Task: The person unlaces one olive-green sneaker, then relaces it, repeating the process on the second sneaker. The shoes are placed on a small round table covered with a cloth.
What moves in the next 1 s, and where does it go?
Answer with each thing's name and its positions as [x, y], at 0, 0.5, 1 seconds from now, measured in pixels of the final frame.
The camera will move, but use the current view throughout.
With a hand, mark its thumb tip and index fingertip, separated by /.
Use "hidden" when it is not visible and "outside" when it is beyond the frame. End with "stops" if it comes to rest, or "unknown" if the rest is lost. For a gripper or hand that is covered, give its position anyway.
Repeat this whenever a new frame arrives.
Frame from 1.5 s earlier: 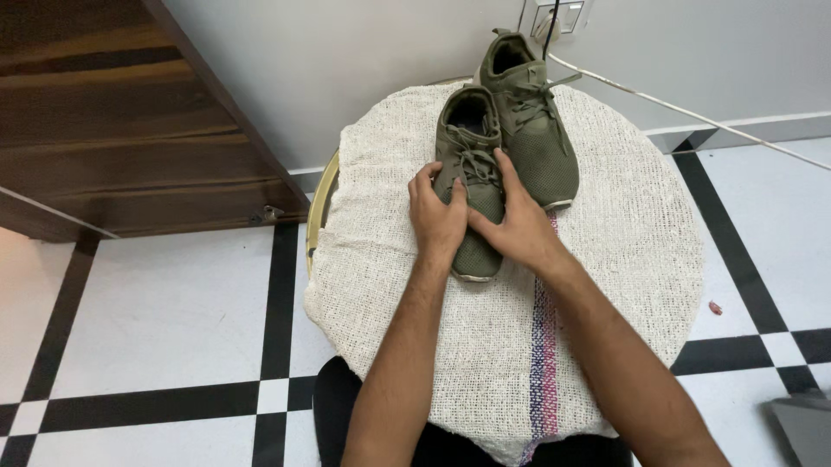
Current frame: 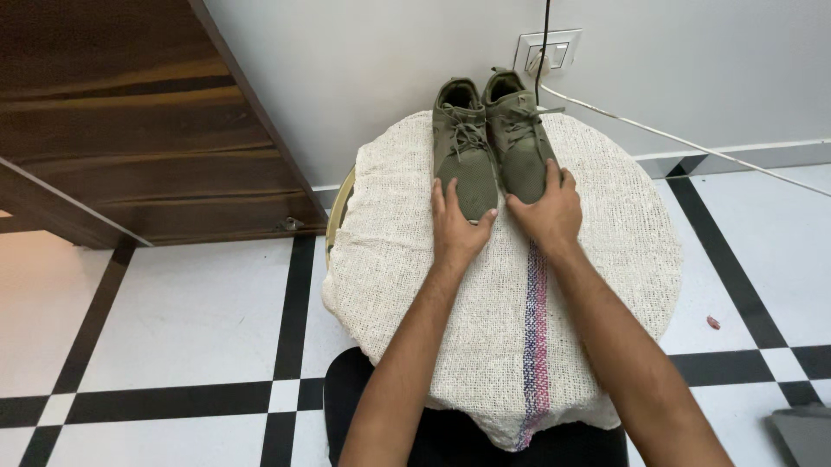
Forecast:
right hand: [507, 201]/[555, 160] [502, 202]/[545, 168] [544, 190]/[551, 170]

